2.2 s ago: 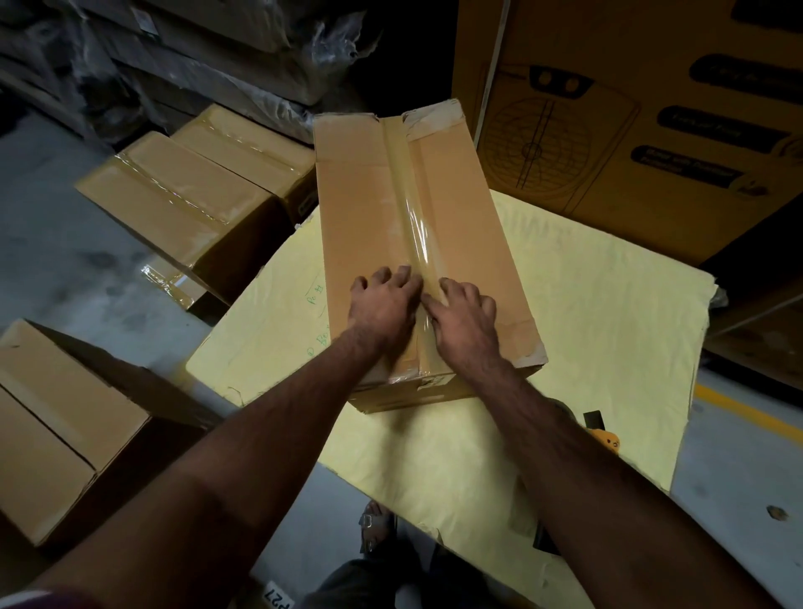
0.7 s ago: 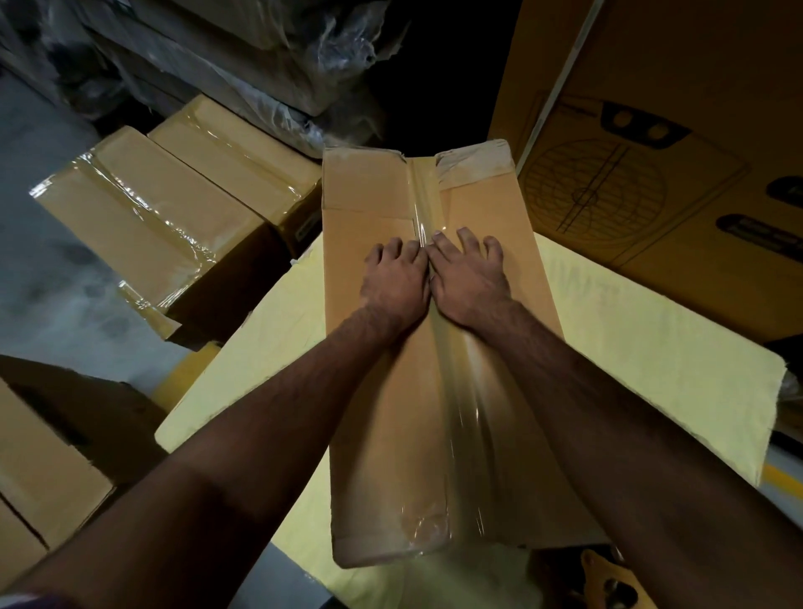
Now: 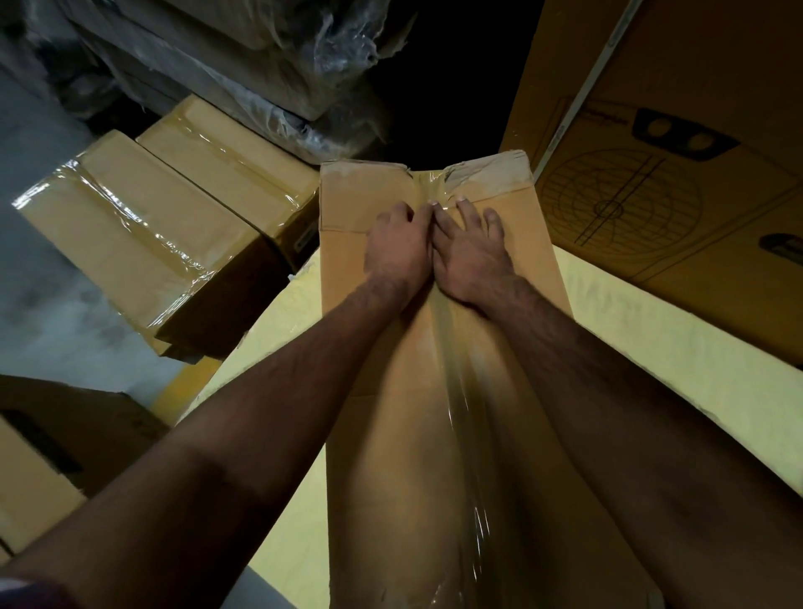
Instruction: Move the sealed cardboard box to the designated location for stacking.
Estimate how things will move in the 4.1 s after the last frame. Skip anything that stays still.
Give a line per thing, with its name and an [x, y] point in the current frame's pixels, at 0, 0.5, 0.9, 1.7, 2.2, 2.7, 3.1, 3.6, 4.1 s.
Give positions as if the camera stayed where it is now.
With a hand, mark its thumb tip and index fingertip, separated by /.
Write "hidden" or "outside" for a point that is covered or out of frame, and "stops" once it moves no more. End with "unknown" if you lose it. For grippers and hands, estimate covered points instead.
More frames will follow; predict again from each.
long brown cardboard box: [452, 377] [452, 377] [452, 377] [452, 377] [452, 377] [452, 386] [426, 400] [426, 418] [433, 401]
left hand: [430, 230]/[423, 198] [427, 240]/[416, 205] [433, 284]/[429, 241] [457, 540]/[455, 480] [417, 557]/[382, 488] [390, 590]/[362, 508] [381, 605]/[331, 537] outside outside/[493, 545]
right hand: [429, 248]/[427, 211] [431, 276]/[437, 230] [442, 336]/[439, 291] [477, 597]/[474, 529] outside/[463, 568] outside/[466, 541] outside/[491, 575] outside/[568, 569] outside/[544, 545]

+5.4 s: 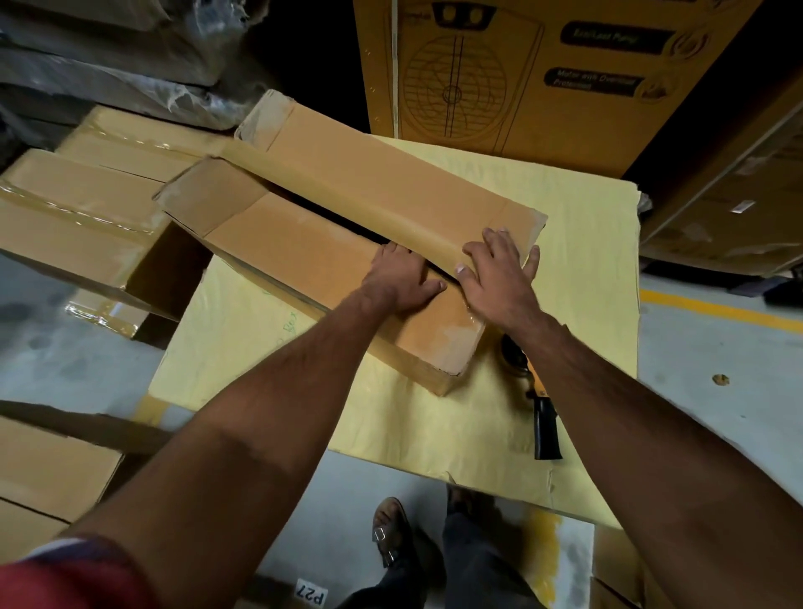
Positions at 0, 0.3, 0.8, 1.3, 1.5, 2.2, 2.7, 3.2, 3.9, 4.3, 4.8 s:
long brown cardboard box: [351, 232] [352, 234] [351, 236] [349, 238] [348, 239] [348, 240] [349, 240] [286, 267] [274, 297] stops
orange and black tape dispenser: [534, 383] [534, 383] [534, 383] [534, 383] [534, 383] [534, 383] [534, 383] [534, 383] [534, 383] [610, 381] [776, 169]
left hand: [443, 282]/[416, 258] [440, 282]/[414, 265] [435, 278]/[413, 255] [425, 277]/[408, 263] [382, 264]/[383, 261] [416, 284]/[412, 257] [412, 299]/[408, 257] [413, 304]/[408, 263] [546, 386]/[541, 375] [519, 406]/[513, 395] [515, 279]/[527, 287]
right hand: [464, 264]/[466, 248] [464, 264]/[465, 262] [456, 275]/[466, 273] [437, 308]/[443, 281] [439, 307]/[442, 293] [447, 305]/[455, 278] [445, 303]/[505, 266] [414, 303]/[444, 240] [540, 385]/[554, 385] [537, 434]/[559, 423] [552, 268]/[569, 280]

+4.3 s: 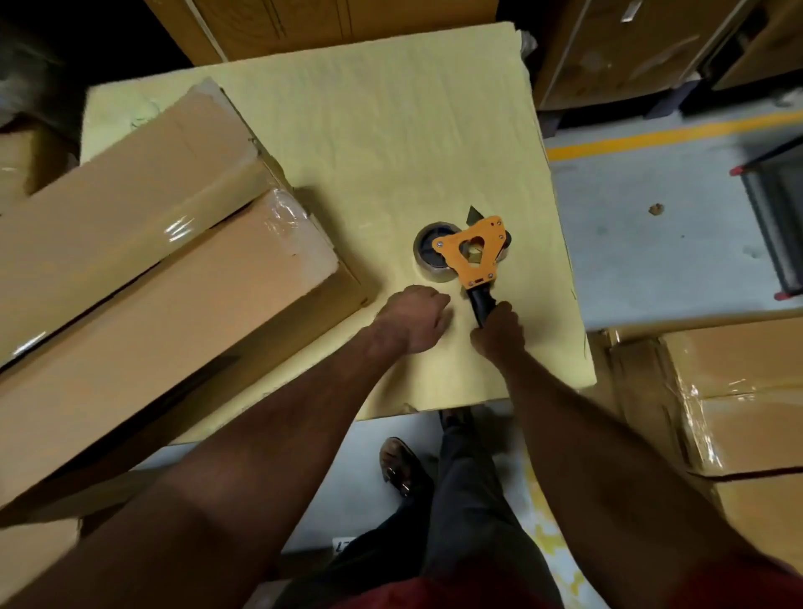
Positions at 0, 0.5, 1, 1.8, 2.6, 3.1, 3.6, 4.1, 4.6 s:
long brown cardboard box: [157, 295] [157, 295] [157, 295] [157, 295] [157, 295] [157, 295] [157, 295] [116, 310] [107, 311]
orange and black tape dispenser: [469, 254] hidden outside outside hidden hidden hidden hidden hidden
left hand: [443, 314]/[438, 305] [368, 176]/[390, 180] outside/[221, 18] [178, 60]/[188, 62] [195, 50]/[203, 74] [194, 49]/[201, 70] [241, 116]/[236, 137] [229, 101]/[214, 120] [234, 102]/[210, 121]
right hand: [479, 333]/[499, 314] [397, 145]/[422, 152] [288, 134]/[292, 113] [228, 132]/[245, 140] [261, 176]/[270, 183] [259, 179]/[259, 180] [274, 187]/[280, 190] [284, 200]/[285, 206] [340, 281]/[342, 284]

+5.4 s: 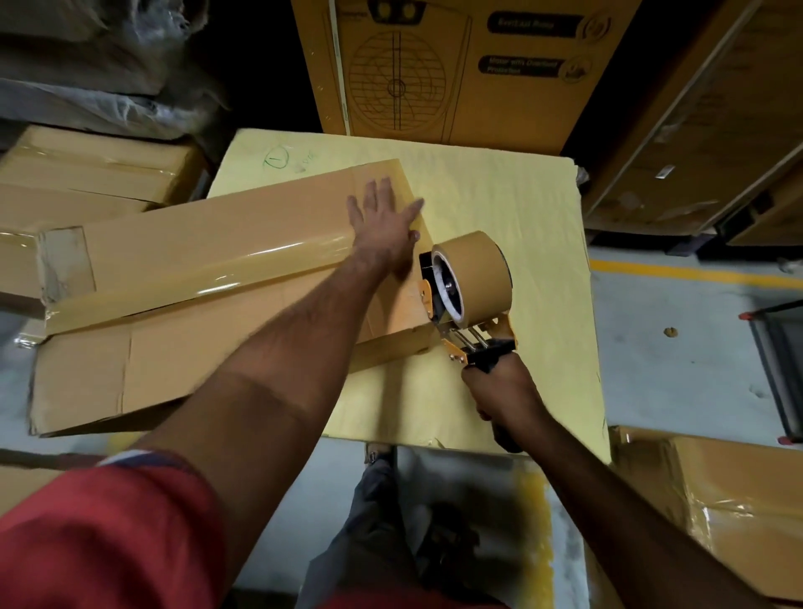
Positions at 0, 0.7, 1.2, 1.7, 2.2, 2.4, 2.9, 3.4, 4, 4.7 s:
long brown cardboard box: [232, 295] [243, 300] [254, 294] [258, 290] [249, 296] [246, 297] [265, 303] [241, 302] [235, 301] [230, 292]
orange and black tape dispenser: [468, 304] [484, 362] [479, 389] [457, 365] [452, 357] [478, 358] [528, 350] [525, 361] stops
left hand: [416, 246]/[419, 198] [424, 321]/[429, 265] [424, 318]/[427, 264] [427, 318]/[427, 265] [416, 315]/[419, 260] [414, 312]/[417, 264] [467, 398]/[478, 375] [418, 313]/[402, 246] [425, 312]/[394, 246] [373, 234]/[364, 218]
right hand: [469, 373]/[467, 371] [478, 414]/[481, 414] [472, 432]/[480, 422] [443, 406]/[453, 398] [430, 410]/[437, 410] [462, 404]/[466, 400] [516, 410]/[532, 397] [417, 335]/[424, 305] [423, 270]/[428, 270] [376, 203]/[391, 196]

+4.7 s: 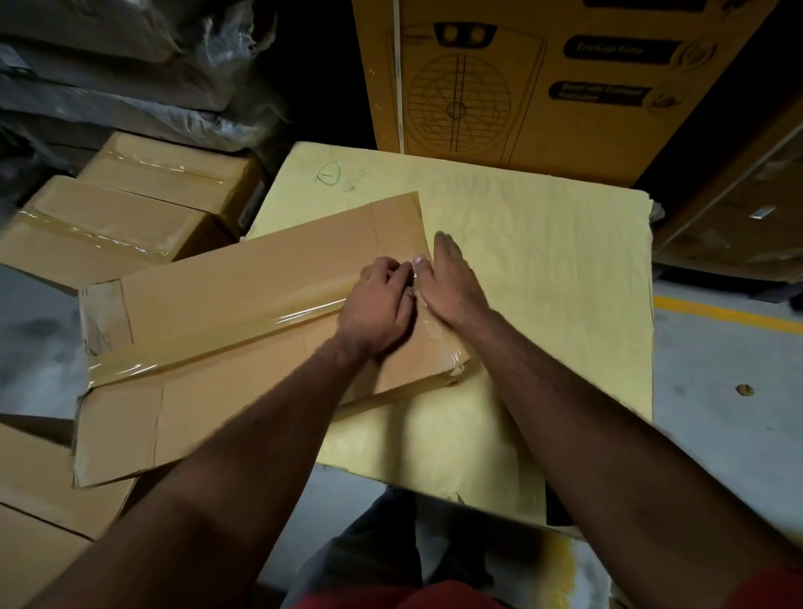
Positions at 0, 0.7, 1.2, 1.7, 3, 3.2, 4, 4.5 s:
long brown cardboard box: [263, 337] [266, 331] [265, 335] [263, 332] [267, 331] [270, 336] [272, 334] [331, 300]
left hand: [411, 289]/[405, 268] [395, 247]/[384, 215] [402, 240]/[386, 211] [398, 238]/[385, 210] [415, 238]/[409, 203] [424, 236]/[413, 208] [462, 300]/[435, 245] [418, 387]/[457, 331]
right hand: [418, 255]/[435, 243] [393, 204]/[417, 183] [392, 187]/[406, 202] [377, 178]/[397, 204] [459, 323]/[452, 329] [460, 326]/[454, 337] [479, 333]/[490, 352] [470, 319]/[468, 286]

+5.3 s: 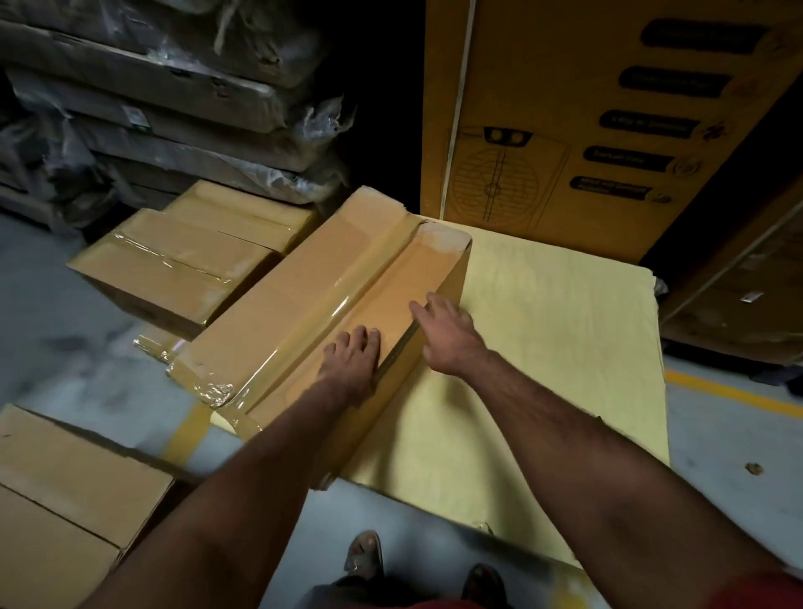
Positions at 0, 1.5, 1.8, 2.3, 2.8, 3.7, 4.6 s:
long brown cardboard box: [329, 320] [284, 314] [286, 311] [289, 313] stops
orange and black tape dispenser: [586, 440] [586, 440] [586, 440] [586, 440] [586, 440] [589, 363] [450, 206]
left hand: [370, 387]/[374, 325] [421, 349]/[415, 282] [438, 343]/[425, 278] [434, 336]/[429, 282] [547, 443]/[549, 424] [540, 403]/[539, 399] [415, 198]/[439, 220]
right hand: [429, 343]/[414, 302] [417, 317]/[441, 287] [426, 313]/[442, 282] [431, 320]/[446, 294] [555, 443]/[561, 445] [579, 429]/[584, 412] [446, 260]/[451, 272]

